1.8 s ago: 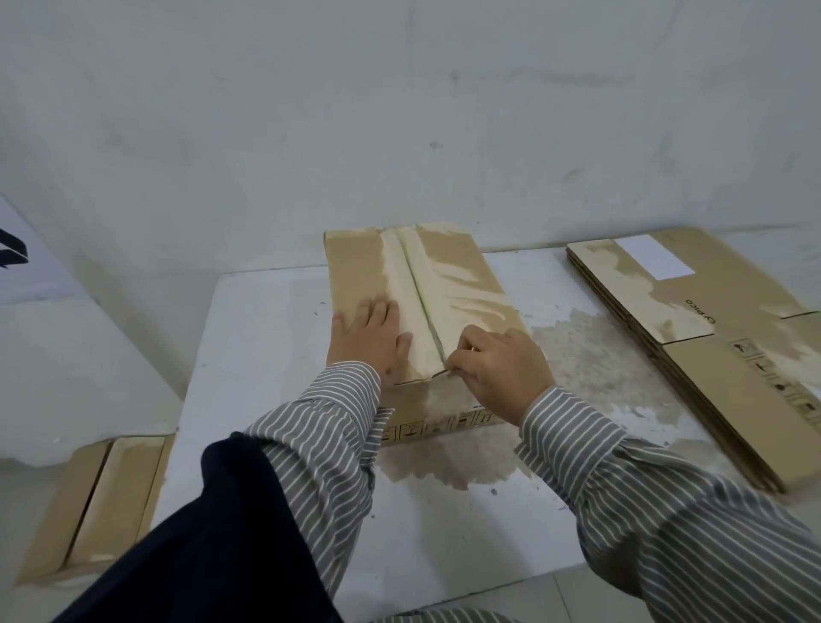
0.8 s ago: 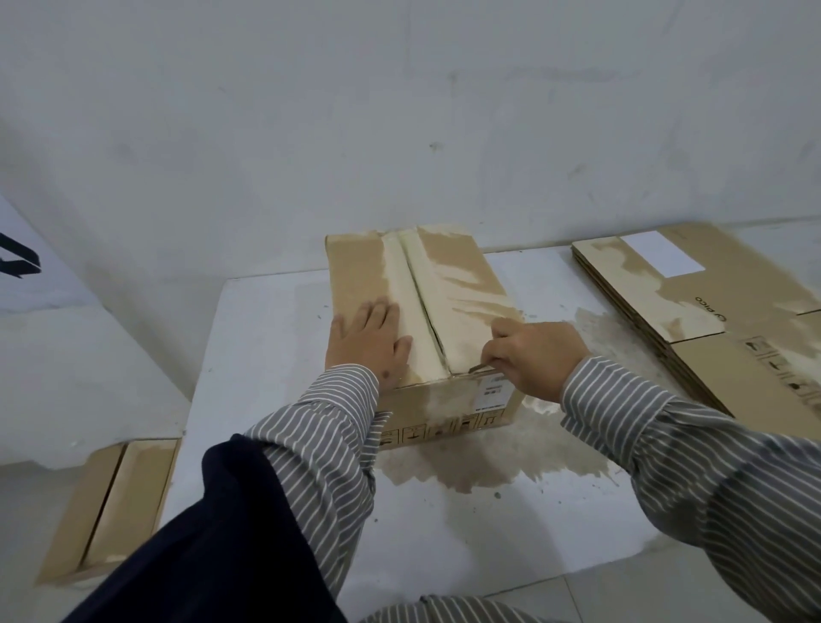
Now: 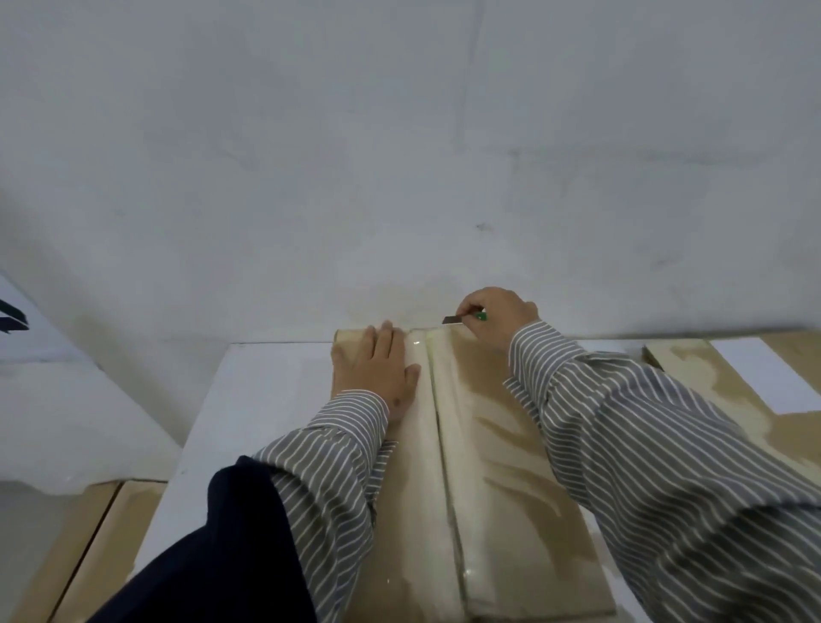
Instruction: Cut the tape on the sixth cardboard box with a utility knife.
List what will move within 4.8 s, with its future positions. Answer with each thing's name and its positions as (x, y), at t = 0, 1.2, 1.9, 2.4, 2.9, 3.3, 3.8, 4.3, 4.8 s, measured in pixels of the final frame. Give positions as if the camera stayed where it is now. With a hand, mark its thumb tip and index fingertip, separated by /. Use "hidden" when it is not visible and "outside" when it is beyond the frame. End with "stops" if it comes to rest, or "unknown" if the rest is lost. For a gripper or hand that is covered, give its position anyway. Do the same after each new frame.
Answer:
green utility knife: (472, 316) (427, 311) (445, 317) (465, 307) (441, 316) (445, 315) (469, 315) (585, 451) (612, 519)
left hand: (413, 361)/(397, 323) (417, 353)/(399, 318) (416, 356)/(398, 318) (445, 370)/(398, 320) (447, 374)/(398, 320) (447, 373)/(398, 319) (448, 376)/(400, 321) (434, 379)/(408, 347) (429, 469)/(409, 412)
right hand: (465, 311)/(455, 314) (424, 303)/(420, 314) (442, 308)/(438, 318) (461, 303)/(455, 310) (437, 305)/(434, 316) (442, 307)/(437, 315) (464, 308)/(460, 313) (592, 438)/(580, 440) (553, 489)/(551, 449)

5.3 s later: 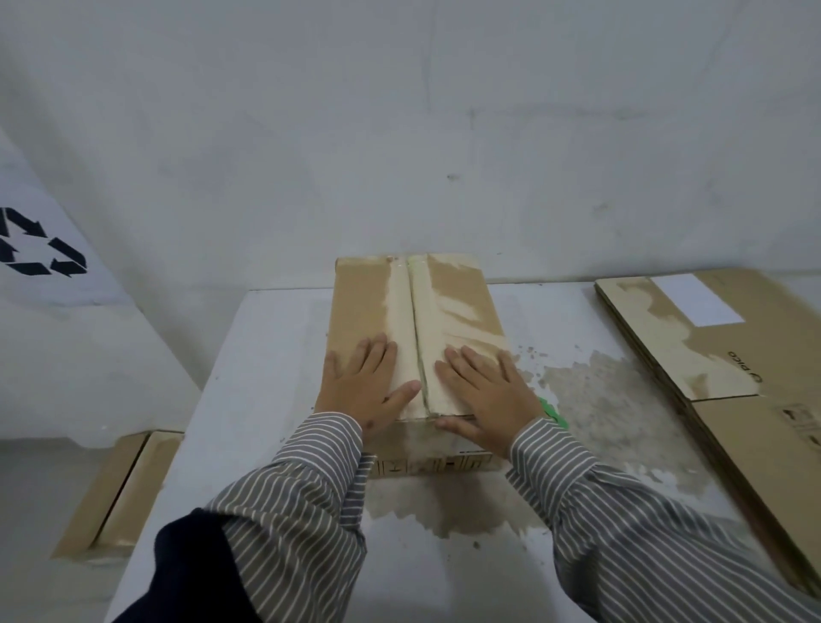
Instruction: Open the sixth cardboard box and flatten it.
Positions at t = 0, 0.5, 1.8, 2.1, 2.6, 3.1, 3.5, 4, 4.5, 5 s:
cardboard box with streaky torn tape marks: (418, 360) (417, 361) (410, 352) (408, 354) (411, 373) (405, 365) (409, 368) (414, 383) (411, 379) (358, 325)
left hand: (419, 377)/(392, 335) (435, 425)/(398, 337) (334, 318)/(333, 318) (311, 293)/(257, 290) (368, 447)/(321, 332) (365, 327)/(309, 285) (366, 345)/(316, 293) (350, 342)/(307, 308) (298, 351)/(271, 347) (243, 266)/(240, 256)
right hand: (429, 407)/(441, 368) (454, 396)/(441, 343) (429, 325)/(446, 323) (461, 354)/(459, 377) (429, 354)/(419, 312) (397, 287)/(403, 239) (391, 265)/(404, 233) (388, 285)/(405, 252) (305, 344)/(323, 310) (300, 254)/(313, 224)

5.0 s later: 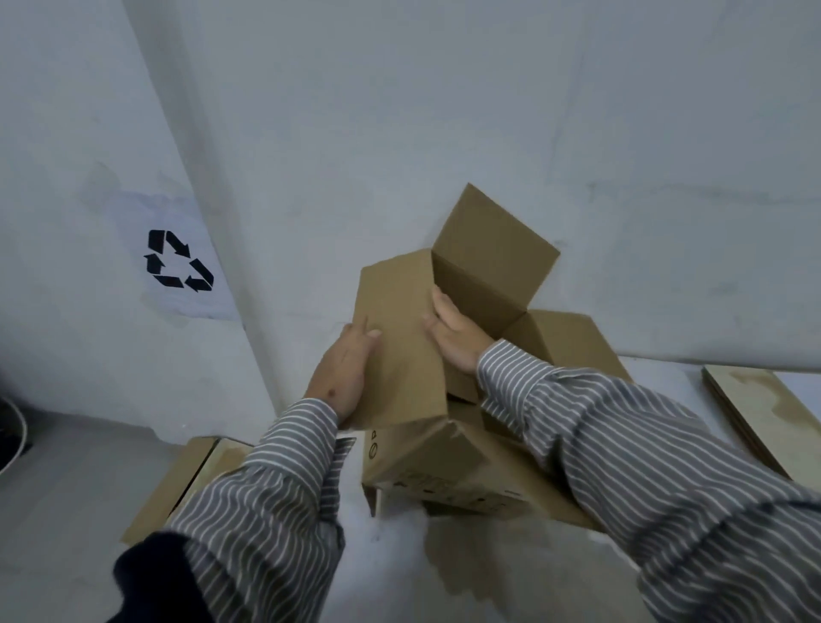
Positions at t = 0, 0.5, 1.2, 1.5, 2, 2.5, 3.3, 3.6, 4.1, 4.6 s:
cardboard box with streaky torn tape marks: (464, 385) (562, 402) (571, 417) (588, 420) (612, 416) (586, 408) (510, 405) (511, 378) (490, 371) (461, 492)
left hand: (379, 320)/(366, 305) (515, 258)/(533, 254) (430, 362)/(439, 388) (522, 304)/(534, 288) (644, 382)/(611, 329) (550, 409)/(536, 345) (480, 440)/(478, 362) (509, 404)/(501, 343) (483, 379)/(466, 358) (459, 460)/(444, 430)
right hand: (422, 310)/(432, 280) (532, 341)/(535, 302) (624, 357)/(619, 324) (644, 349)/(636, 320) (638, 351)/(645, 315) (634, 339)/(640, 303) (555, 327)/(559, 285) (588, 325)/(604, 281) (497, 364)/(496, 337) (479, 449)/(484, 423)

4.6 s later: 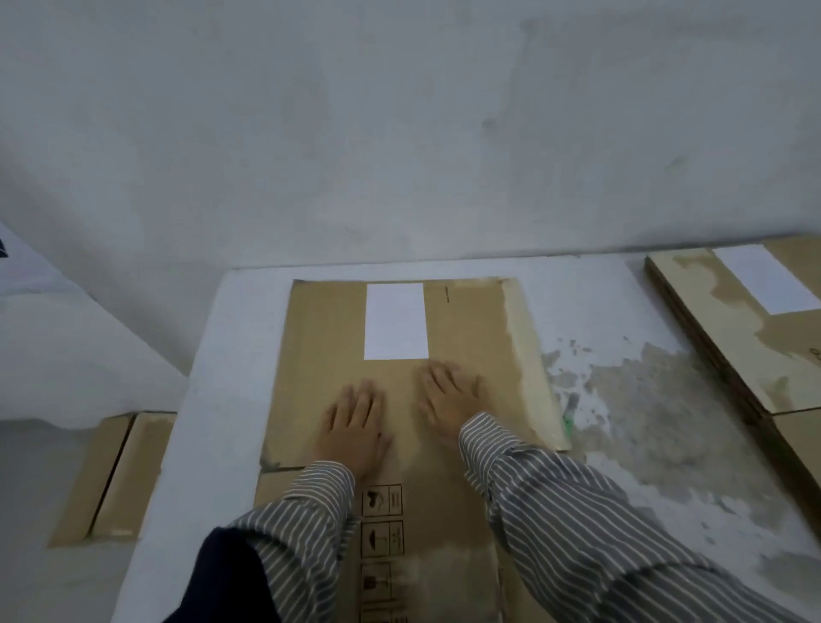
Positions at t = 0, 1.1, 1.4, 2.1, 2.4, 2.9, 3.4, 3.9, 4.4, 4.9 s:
cardboard box with streaky torn tape marks: (404, 450) (409, 470) (403, 482) (408, 508) (427, 505) (642, 509) outside outside outside outside
left hand: (396, 418)/(376, 382) (381, 481)/(358, 461) (377, 494)/(355, 434) (294, 470)/(275, 438) (283, 441)/(292, 413) (441, 404)/(442, 363) (779, 402)/(764, 367) outside/(805, 327) (780, 404)/(738, 383) outside
right hand: (419, 398)/(422, 364) (433, 491)/(449, 434) (431, 484)/(446, 434) (544, 477)/(578, 457) (595, 467)/(594, 424) (770, 416)/(786, 380) outside outside outside outside

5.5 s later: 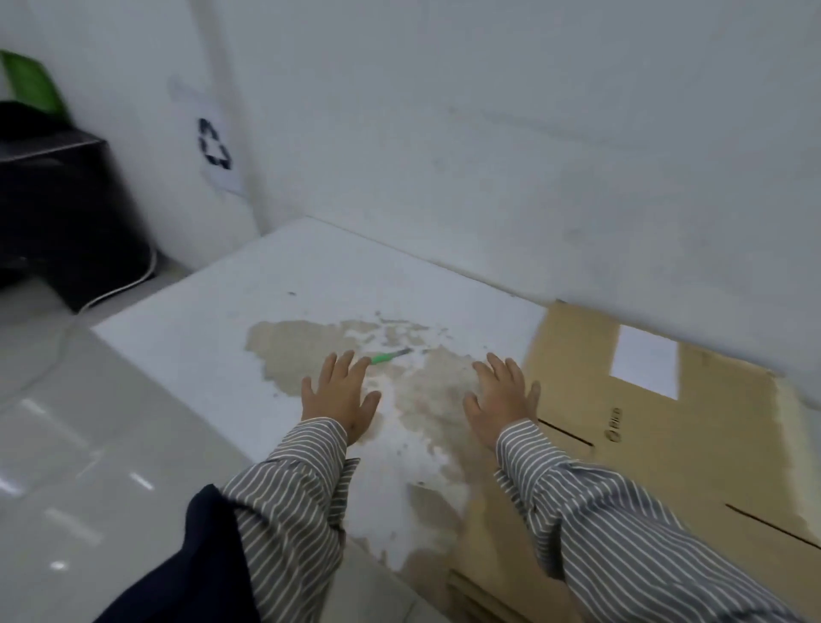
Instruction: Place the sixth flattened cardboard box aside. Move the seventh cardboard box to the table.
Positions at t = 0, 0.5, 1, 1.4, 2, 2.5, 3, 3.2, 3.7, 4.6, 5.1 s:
cardboard box with pale tape strip: hidden hidden (237, 342) (237, 342) (237, 342) (237, 342) (245, 345) (247, 347) (230, 331) (119, 126) (192, 196)
left hand: (374, 385)/(365, 350) (103, 355)/(99, 329) (13, 274)/(9, 257) (39, 239)/(47, 226) (157, 288)/(171, 278) (227, 348)/(235, 339) (235, 355)/(243, 341) (236, 360)/(244, 343) (222, 343)/(232, 326) (102, 131)/(120, 117) (164, 195)/(189, 177)
right hand: (470, 387)/(476, 356) (181, 324)/(194, 301) (97, 264)/(111, 248) (105, 249)/(126, 237) (191, 302)/(213, 298) (250, 366)/(268, 362) (254, 368)/(274, 365) (254, 370)/(274, 368) (237, 352)/(258, 350) (120, 139)/(148, 138) (189, 212)/(224, 216)

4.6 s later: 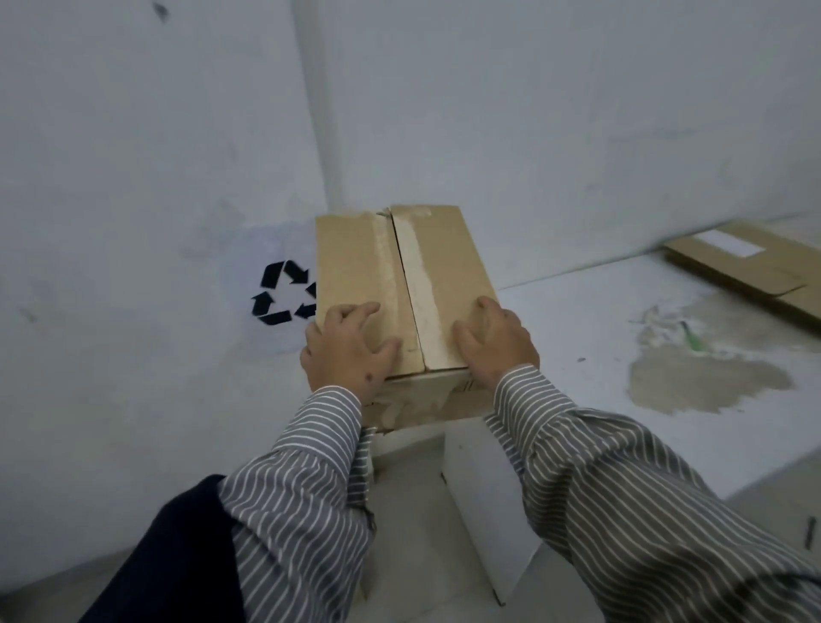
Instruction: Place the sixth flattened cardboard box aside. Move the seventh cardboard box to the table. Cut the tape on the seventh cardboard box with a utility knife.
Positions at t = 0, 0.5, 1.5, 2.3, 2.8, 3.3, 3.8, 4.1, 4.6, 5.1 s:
green utility knife: (690, 335) (690, 335) (690, 335) (690, 335) (690, 335) (687, 331) (684, 327) (677, 328) (658, 236) (610, 243)
cardboard box with pale tape strip: (408, 308) (668, 300) (713, 254) (722, 240) (750, 219) (706, 240) (731, 219) stops
left hand: (396, 332)/(375, 299) (632, 320)/(599, 293) (688, 291)/(651, 264) (675, 265)/(648, 246) (651, 244)/(640, 255) (647, 274)/(622, 250) (636, 279)/(602, 262) (618, 269)/(591, 254) (646, 282)/(614, 265) (616, 261)/(587, 252)
right hand: (459, 318)/(480, 293) (671, 315)/(681, 296) (704, 281)/(695, 276) (713, 253)/(693, 261) (720, 221)/(712, 228) (664, 268)/(651, 267) (683, 330)/(685, 333) (678, 327)/(684, 336) (652, 237)/(645, 237) (611, 246)/(605, 248)

